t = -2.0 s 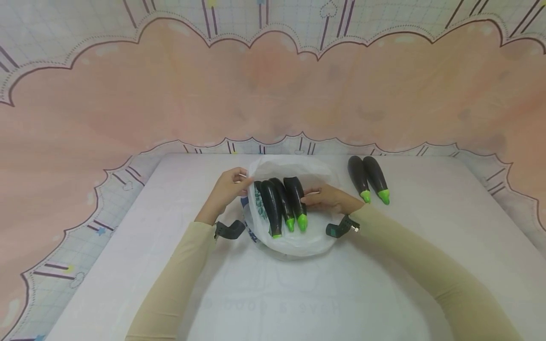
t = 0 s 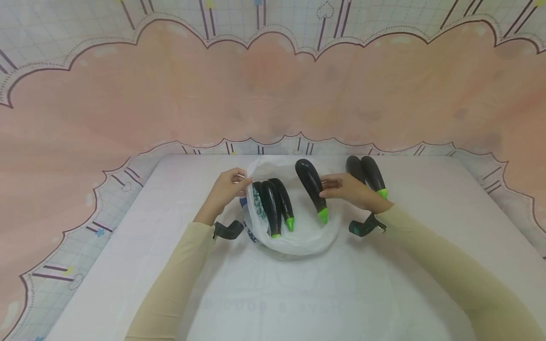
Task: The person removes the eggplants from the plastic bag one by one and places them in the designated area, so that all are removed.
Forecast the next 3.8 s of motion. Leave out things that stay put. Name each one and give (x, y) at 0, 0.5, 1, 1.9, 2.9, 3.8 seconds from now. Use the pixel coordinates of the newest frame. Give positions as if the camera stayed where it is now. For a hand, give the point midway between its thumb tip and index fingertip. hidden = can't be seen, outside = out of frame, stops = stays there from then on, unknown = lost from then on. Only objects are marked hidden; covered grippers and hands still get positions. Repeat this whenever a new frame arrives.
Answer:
dark purple eggplant with green stem: (312, 188) (331, 180) (354, 174) (396, 175) (405, 174) hidden
right hand: (313, 188) (334, 182) (355, 177) (395, 177) (403, 176) unknown

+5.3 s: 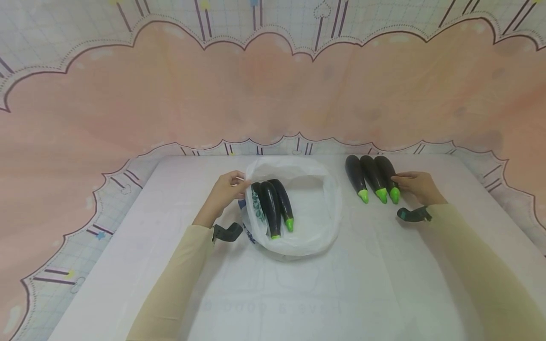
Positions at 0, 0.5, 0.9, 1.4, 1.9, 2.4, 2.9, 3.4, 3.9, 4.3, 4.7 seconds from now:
right hand: (388, 177) (391, 176) (393, 176) (395, 174) (379, 172) (359, 178) (338, 185) (315, 189) (299, 187) (294, 187) (287, 191)

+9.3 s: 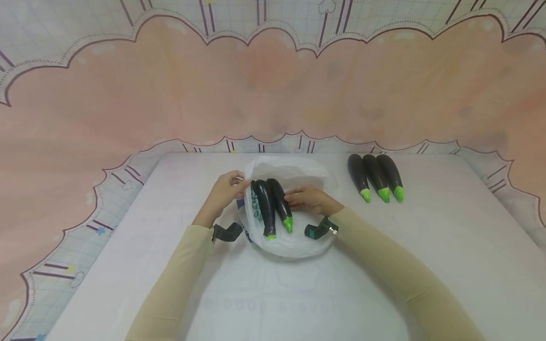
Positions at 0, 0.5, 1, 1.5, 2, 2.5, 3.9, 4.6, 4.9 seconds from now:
dark purple eggplant with green stem: (280, 203) (279, 202) (278, 202) (280, 200) (287, 196) (295, 194) (347, 171) (376, 166) (387, 163)
right hand: (280, 199) (278, 202) (278, 201) (280, 200) (287, 196) (296, 193) (348, 172) (376, 166) (385, 163)

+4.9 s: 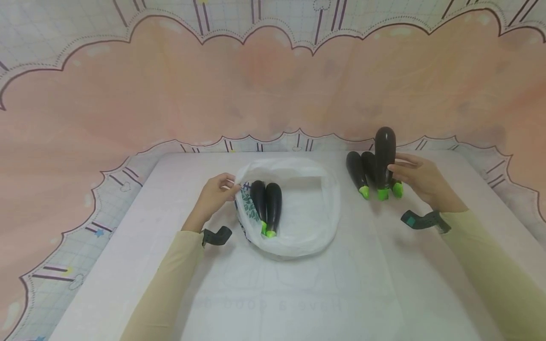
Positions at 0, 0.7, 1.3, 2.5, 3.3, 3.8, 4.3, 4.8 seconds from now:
dark purple eggplant with green stem: (385, 160) (405, 158) (421, 157) (412, 167) (408, 169) (405, 171) stops

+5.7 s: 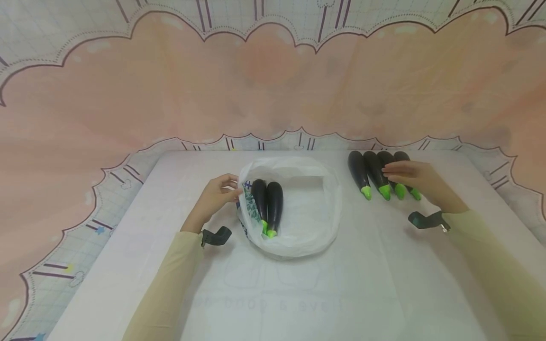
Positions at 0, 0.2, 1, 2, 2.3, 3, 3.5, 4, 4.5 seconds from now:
right hand: (380, 173) (366, 175) (319, 182) (282, 189) (280, 195) (278, 199) (274, 199) (271, 199) (269, 200)

